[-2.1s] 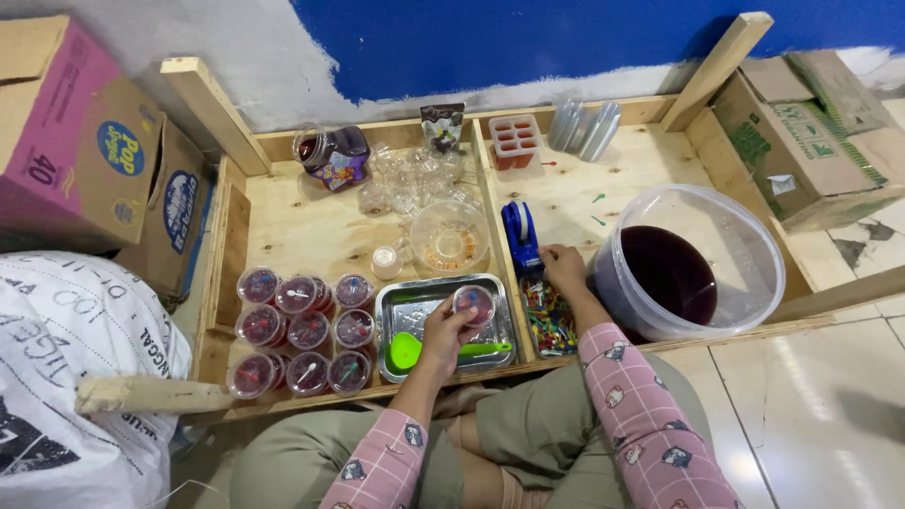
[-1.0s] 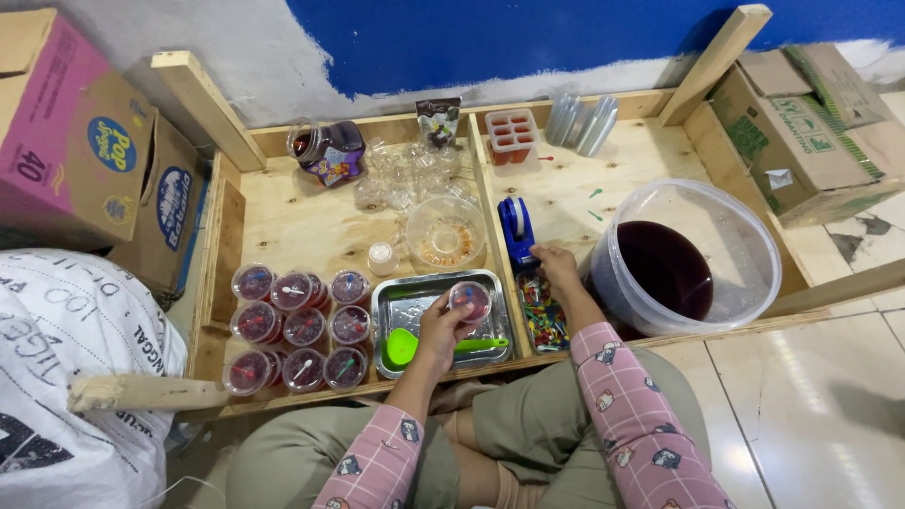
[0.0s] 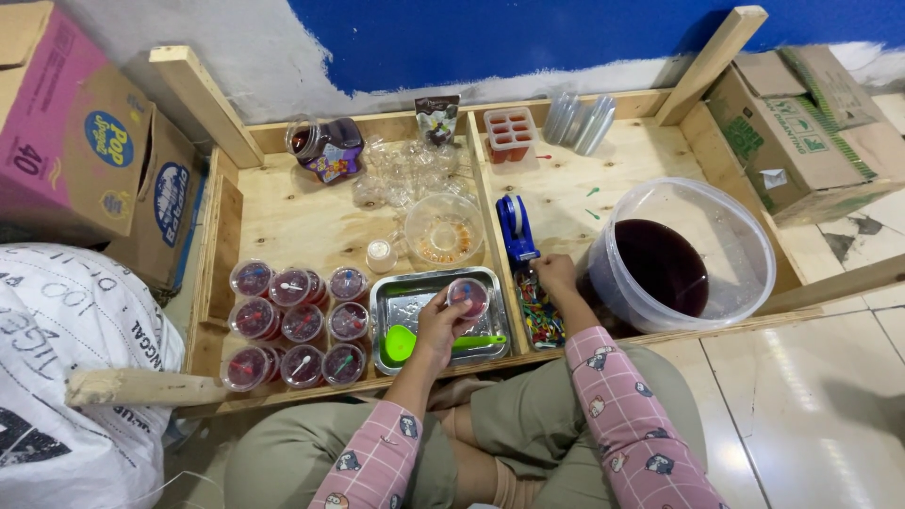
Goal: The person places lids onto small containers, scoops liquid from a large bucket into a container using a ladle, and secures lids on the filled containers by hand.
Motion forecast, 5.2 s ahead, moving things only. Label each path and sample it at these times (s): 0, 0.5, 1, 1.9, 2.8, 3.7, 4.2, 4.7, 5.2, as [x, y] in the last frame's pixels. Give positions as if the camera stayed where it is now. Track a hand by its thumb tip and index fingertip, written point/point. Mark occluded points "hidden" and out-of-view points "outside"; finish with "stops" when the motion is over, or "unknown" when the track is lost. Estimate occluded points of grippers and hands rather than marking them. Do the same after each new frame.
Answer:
lidded small cup of red liquid: [467, 298] [466, 298] [468, 296] [473, 298] [479, 302] [478, 303] [457, 294] [435, 285] [374, 290]
left hand: [471, 301]/[458, 283] [472, 301]/[458, 282] [472, 299]/[458, 281] [478, 302]/[460, 280] [485, 308]/[466, 284] [474, 301]/[466, 282] [449, 280]/[449, 278] [431, 272]/[423, 267] [356, 280]/[357, 276]
right hand: [530, 262]/[534, 268] [533, 261]/[538, 266] [536, 258]/[541, 265] [498, 265]/[503, 261] [478, 293]/[480, 287] [473, 300]/[472, 264] [457, 278]/[458, 262] [438, 267]/[437, 268] [376, 272]/[376, 266]

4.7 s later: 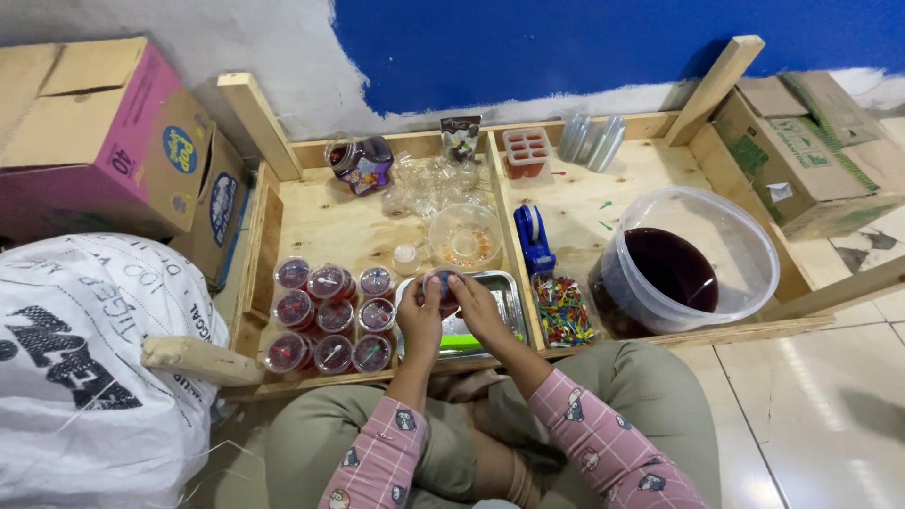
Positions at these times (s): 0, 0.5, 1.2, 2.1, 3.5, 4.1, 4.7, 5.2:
lidded small cup of red liquid: [443, 291] [379, 297] [340, 316] [328, 320] [320, 318] [319, 299] stops
small clear plastic cup: [406, 257] [406, 257] [406, 257] [406, 257] [406, 257] [406, 257] [406, 257] [397, 237]
left hand: [440, 279]/[432, 274] [370, 285]/[371, 282] [333, 311]/[340, 309] [329, 319]/[323, 334] [331, 312]/[320, 327] [368, 281]/[345, 281] [365, 219]/[379, 238] [383, 220]/[387, 240]
right hand: [446, 273]/[446, 276] [388, 276]/[389, 273] [345, 303]/[351, 295] [345, 307]/[354, 301] [355, 273]/[355, 270] [386, 254]/[390, 249] [425, 262]/[423, 251] [415, 259]/[421, 238]

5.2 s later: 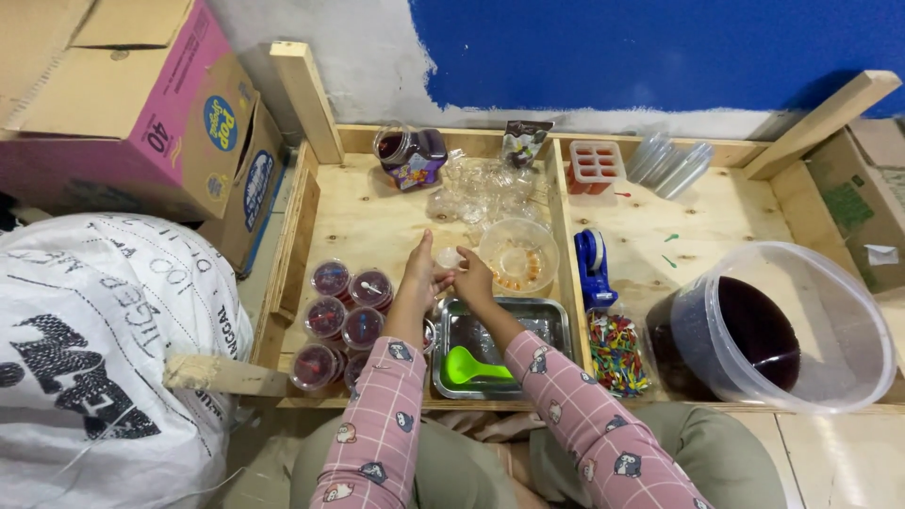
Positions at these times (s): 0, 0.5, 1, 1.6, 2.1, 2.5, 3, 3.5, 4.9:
green plastic ladle: [485, 369] [485, 369] [485, 369] [477, 352] [494, 339] [556, 279] [766, 290] [719, 304] [722, 306]
small clear plastic cup: [448, 259] [450, 256] [461, 265] [467, 308] [478, 311] [496, 311] [502, 311] stops
left hand: [427, 228]/[425, 246] [449, 240]/[439, 239] [470, 270]/[433, 262] [490, 302]/[456, 287] [501, 314]/[464, 289] [514, 321]/[482, 283] [518, 322]/[486, 285] stops
right hand: [451, 270]/[459, 247] [453, 248]/[469, 243] [474, 247]/[476, 247] [492, 353]/[502, 344] [518, 334]/[522, 336] [600, 301]/[593, 313] [768, 297]/[779, 292] [719, 313]/[724, 310] [711, 318]/[722, 306]

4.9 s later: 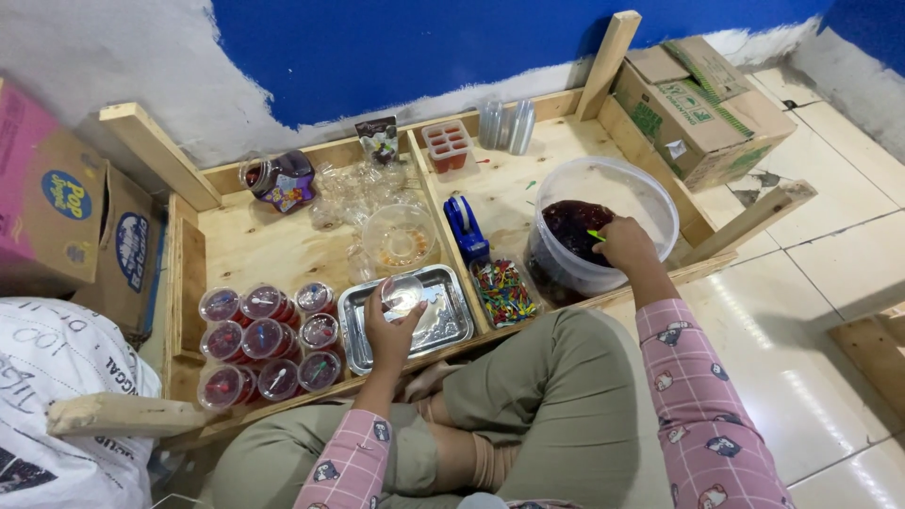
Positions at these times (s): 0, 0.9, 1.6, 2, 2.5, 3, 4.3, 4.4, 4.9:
green plastic ladle: [595, 236] [587, 209] [590, 237] [594, 217] [600, 259] [590, 212] [592, 250] [595, 242] [585, 221]
right hand: [594, 249]/[600, 237] [600, 217]/[607, 204] [614, 211]/[616, 222] [606, 225]/[609, 213] [598, 232]/[618, 247] [606, 221]/[609, 208] [585, 255]/[584, 243] [585, 242]/[590, 245] [601, 211]/[603, 210]

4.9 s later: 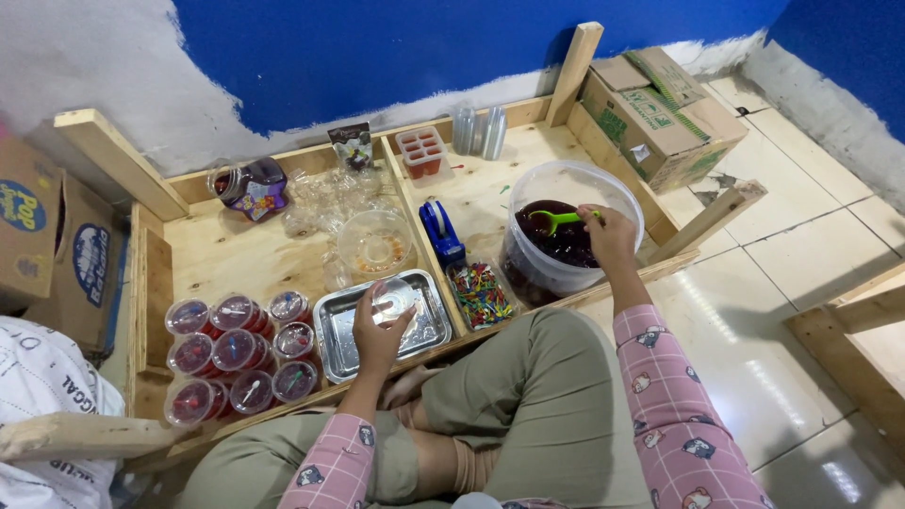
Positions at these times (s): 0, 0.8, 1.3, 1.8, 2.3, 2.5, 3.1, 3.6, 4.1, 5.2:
green plastic ladle: [563, 219] [569, 238] [576, 232] [567, 234] [576, 232] [578, 256] [569, 216] [571, 248] [578, 235] [532, 200]
right hand: [578, 210]/[580, 209] [586, 207]/[581, 218] [563, 232]/[568, 228] [588, 205]/[583, 216] [566, 232]/[570, 233] [569, 229]/[582, 246] [575, 212]/[579, 208] [562, 223]/[578, 242] [609, 197]/[602, 218] [616, 163]/[589, 184]

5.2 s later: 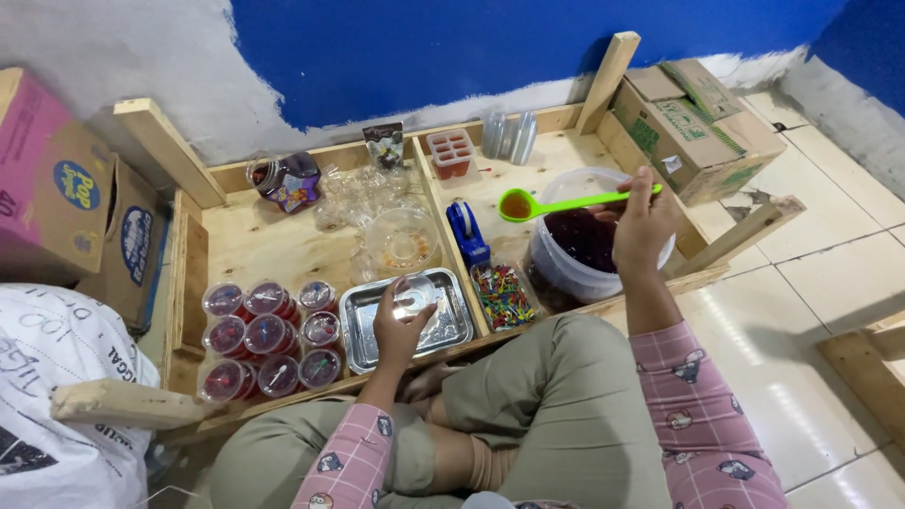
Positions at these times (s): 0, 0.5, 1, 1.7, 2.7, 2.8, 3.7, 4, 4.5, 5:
green plastic ladle: [563, 205] [458, 258] [448, 267] [431, 285] [623, 222] [623, 227] [619, 224] [585, 219] [482, 260] [452, 269]
right hand: [652, 172]/[622, 192] [519, 226]/[506, 244] [498, 251]/[487, 265] [461, 344]/[459, 332] [656, 216]/[644, 221] [642, 219]/[635, 224] [696, 208]/[668, 221] [674, 201]/[646, 214] [551, 234]/[531, 251] [504, 265]/[489, 276]

